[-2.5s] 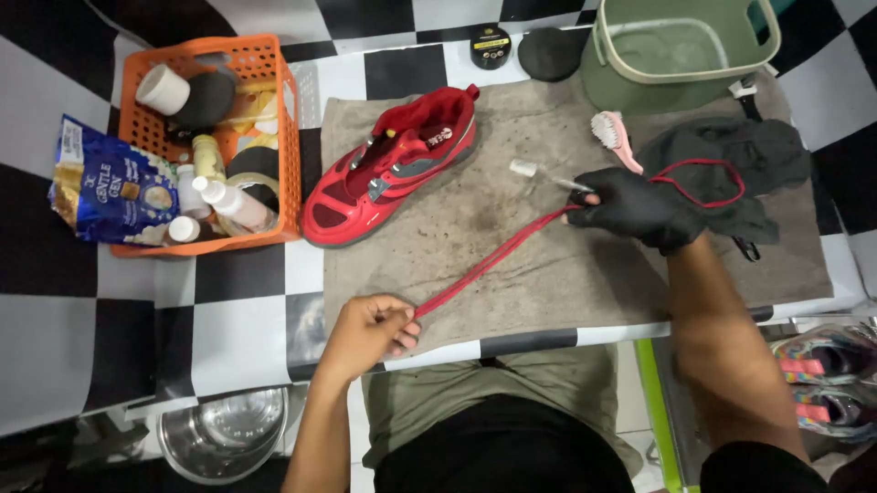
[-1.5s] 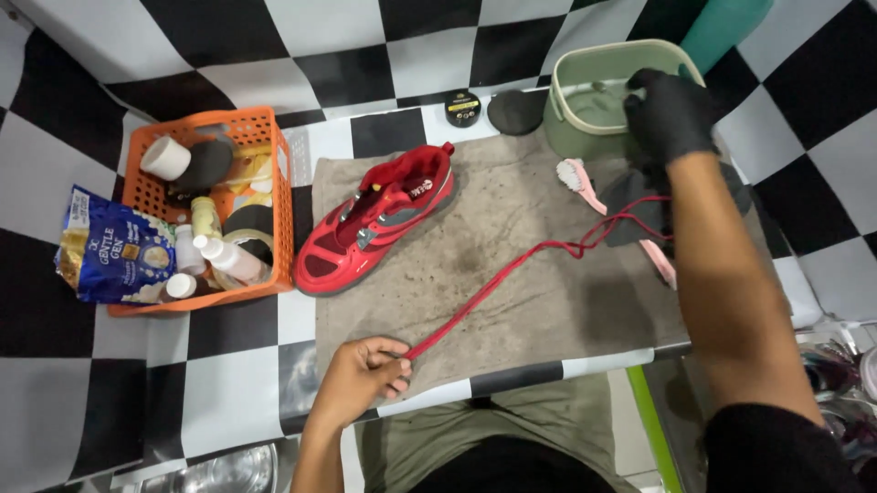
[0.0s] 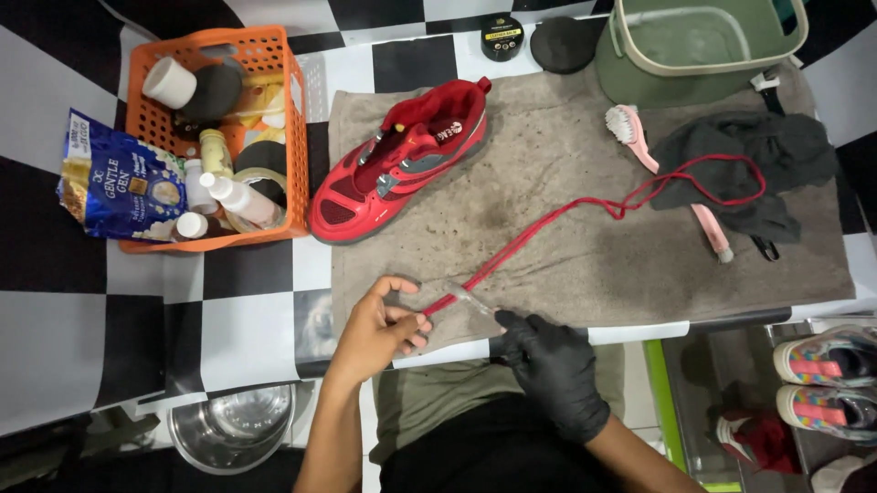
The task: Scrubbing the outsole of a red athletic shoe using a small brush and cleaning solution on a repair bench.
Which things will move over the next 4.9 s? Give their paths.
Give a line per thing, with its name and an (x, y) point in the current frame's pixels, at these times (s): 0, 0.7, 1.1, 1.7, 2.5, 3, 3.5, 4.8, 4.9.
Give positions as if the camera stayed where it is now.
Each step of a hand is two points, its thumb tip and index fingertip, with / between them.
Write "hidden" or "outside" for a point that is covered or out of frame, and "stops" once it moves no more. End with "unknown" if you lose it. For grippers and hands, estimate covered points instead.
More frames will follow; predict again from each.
red shoelace: (570, 205) (573, 204) (572, 206) (574, 199) (564, 190) (564, 190) (558, 194) (569, 184) (569, 182)
clear toothbrush: (477, 304) (518, 285) (546, 255) (554, 240) (574, 228) (597, 205) (570, 223) (563, 237) (597, 213)
right hand: (505, 340)/(499, 312) (544, 311)/(539, 294) (572, 282)/(571, 262) (580, 263)/(575, 245) (595, 246)/(596, 231) (617, 230)/(619, 216) (598, 246)/(595, 230) (591, 254)/(590, 236) (621, 228)/(626, 219)

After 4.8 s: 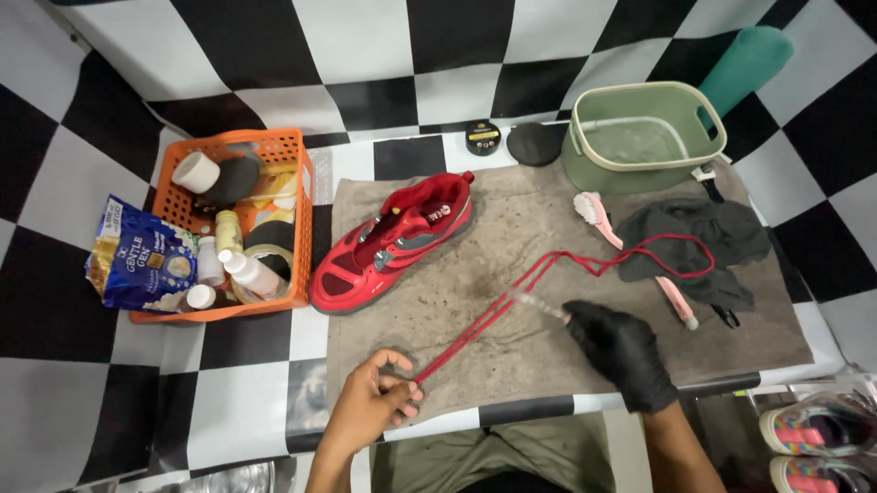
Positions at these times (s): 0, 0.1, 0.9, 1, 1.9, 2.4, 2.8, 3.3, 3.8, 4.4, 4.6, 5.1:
red shoelace: (547, 260) (546, 259) (550, 256) (550, 257) (548, 255) (540, 254) (546, 255) (545, 254) (548, 255) (547, 258) (533, 280) (526, 294)
clear toothbrush: (545, 308) (575, 286) (517, 325) (554, 296) (559, 290) (562, 268) (579, 267) (614, 249) (622, 139) (665, 156) (658, 217) (540, 317)
left hand: (408, 383)/(408, 374) (406, 383)/(408, 374) (408, 382)/(409, 374) (408, 383)/(410, 374) (408, 383)/(410, 373) (409, 383)/(410, 372) (408, 384)/(411, 374) (409, 384)/(408, 374) (409, 384)/(409, 373) (409, 386)/(405, 378) (385, 399)/(382, 388) (368, 422)/(369, 409)
right hand: (572, 323)/(569, 307) (597, 299)/(601, 291) (541, 338)/(540, 324) (574, 308)/(571, 296) (583, 306)/(574, 294) (581, 286)/(582, 272) (595, 284)/(599, 272) (625, 264)/(626, 256) (636, 133)/(638, 137) (683, 170)/(680, 170) (686, 231)/(677, 224) (564, 343)/(557, 324)

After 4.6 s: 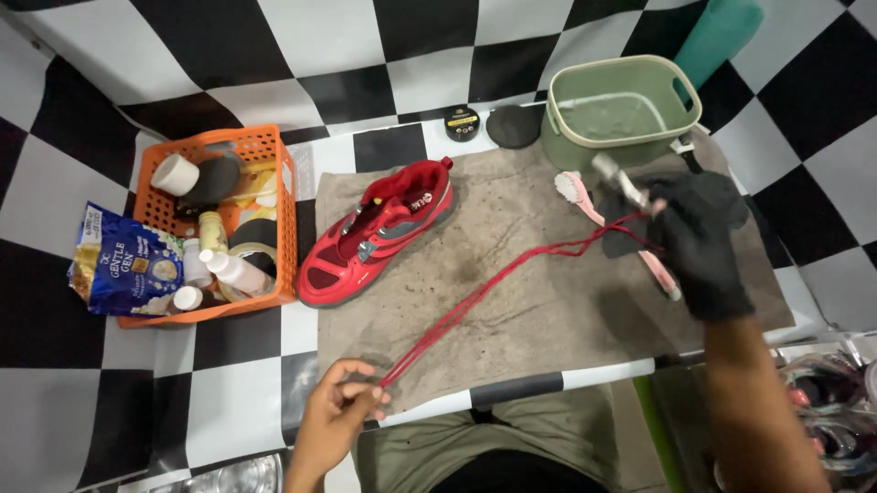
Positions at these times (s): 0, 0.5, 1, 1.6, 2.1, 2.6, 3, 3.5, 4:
red shoelace: (517, 262) (512, 277) (517, 276) (517, 277) (519, 274) (521, 273) (520, 278) (488, 302) (462, 315)
clear toothbrush: (632, 190) (525, 298) (564, 275) (543, 293) (560, 282) (577, 271) (600, 263) (664, 220) (613, 93)
left hand: (376, 387)/(373, 377) (361, 411)/(362, 398) (365, 410)/(360, 398) (367, 411)/(362, 399) (369, 411)/(367, 402) (369, 409)/(365, 398) (363, 406)/(359, 396) (311, 393)/(315, 380) (283, 387)/(285, 374)
right hand: (659, 203)/(650, 197) (549, 322)/(541, 304) (586, 297)/(584, 282) (564, 317)/(557, 300) (579, 306)/(578, 287) (593, 290)/(594, 275) (618, 285)/(616, 271) (698, 248)/(694, 240) (640, 96)/(640, 94)

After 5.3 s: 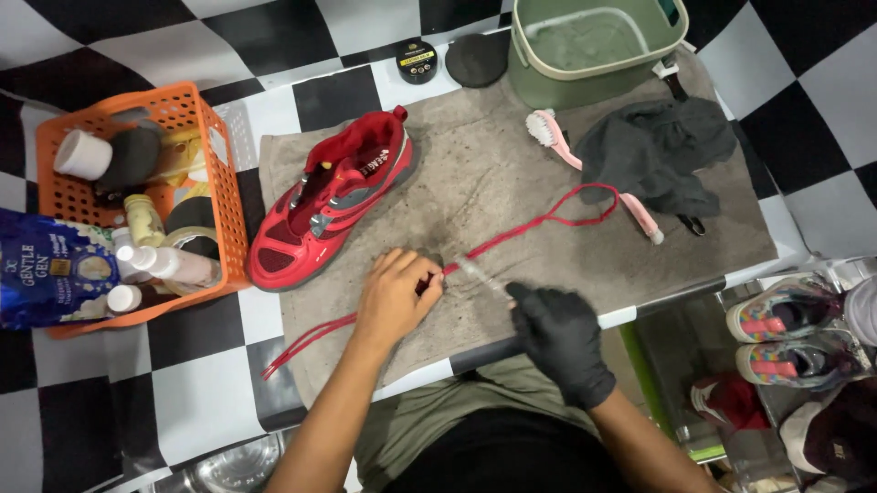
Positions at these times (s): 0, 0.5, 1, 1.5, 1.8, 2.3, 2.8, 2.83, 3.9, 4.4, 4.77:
red shoelace: (449, 268) (448, 270) (448, 268) (451, 268) (450, 269) (448, 269) (450, 268) (449, 268) (446, 270) (429, 290) (409, 308)
clear toothbrush: (492, 283) (515, 258) (568, 217) (573, 217) (582, 190) (572, 202) (577, 153) (574, 153) (566, 174) (669, 152) (578, 196)
left hand: (438, 275)/(435, 276) (438, 276)/(435, 278) (437, 279)/(433, 283) (439, 278)/(436, 282) (439, 281)/(436, 282) (437, 280)/(433, 283) (438, 278)/(434, 283) (438, 278)/(434, 283) (439, 279)/(434, 277) (409, 297)/(408, 293) (388, 322)/(391, 316)
right hand: (515, 310)/(511, 288) (536, 278)/(535, 259) (588, 236)/(593, 220) (591, 236)/(590, 216) (599, 211)/(601, 198) (593, 221)/(591, 203) (592, 166)/(593, 146) (593, 165)/(593, 149) (585, 177)/(591, 168) (615, 205)/(647, 206) (574, 217)/(597, 217)

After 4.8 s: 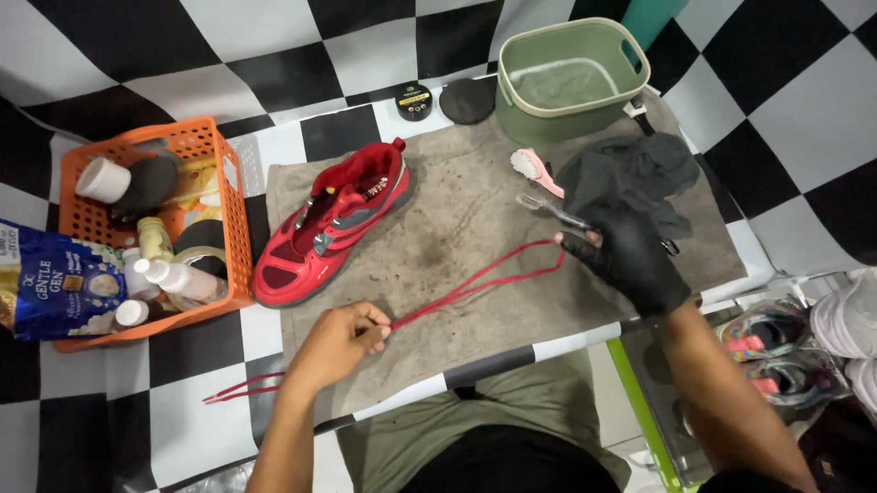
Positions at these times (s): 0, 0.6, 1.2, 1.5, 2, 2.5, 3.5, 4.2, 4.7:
clear toothbrush: (559, 215) (510, 289) (555, 214) (560, 193) (569, 184) (547, 213) (539, 259) (561, 255) (569, 243)
right hand: (556, 234)/(577, 235) (530, 312)/(528, 291) (569, 242)/(572, 245) (557, 226)/(566, 233) (557, 226)/(590, 231) (546, 240)/(567, 242) (555, 278)/(558, 263) (581, 272)/(581, 253) (591, 258)/(591, 244)

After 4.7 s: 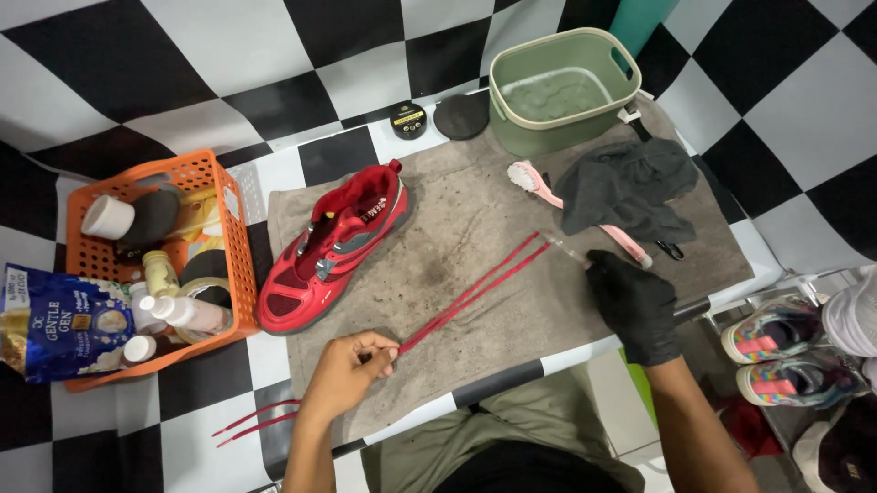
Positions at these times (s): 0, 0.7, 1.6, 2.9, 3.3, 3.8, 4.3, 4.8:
red shoelace: (408, 344) (405, 347) (441, 324) (582, 253) stops
clear toothbrush: (573, 253) (578, 238) (545, 287) (554, 80) (567, 92) (588, 115) (524, 243) (503, 268)
red athletic shoe: (336, 249) (336, 249) (336, 249) (345, 232) (355, 242) (387, 256) (410, 275) (395, 281)
left hand: (393, 353)/(398, 356) (394, 350)/(399, 355) (402, 296)/(365, 257) (359, 251)/(343, 243) (333, 222)/(331, 230) (358, 231)/(373, 239) (357, 245)/(371, 239) (372, 287)/(342, 248)
right hand: (596, 267)/(595, 253) (600, 253)/(600, 237) (481, 351)/(517, 351) (562, 84)/(568, 80) (577, 97)/(578, 96) (615, 127)/(604, 121) (555, 273)/(539, 250) (529, 295)/(511, 273)

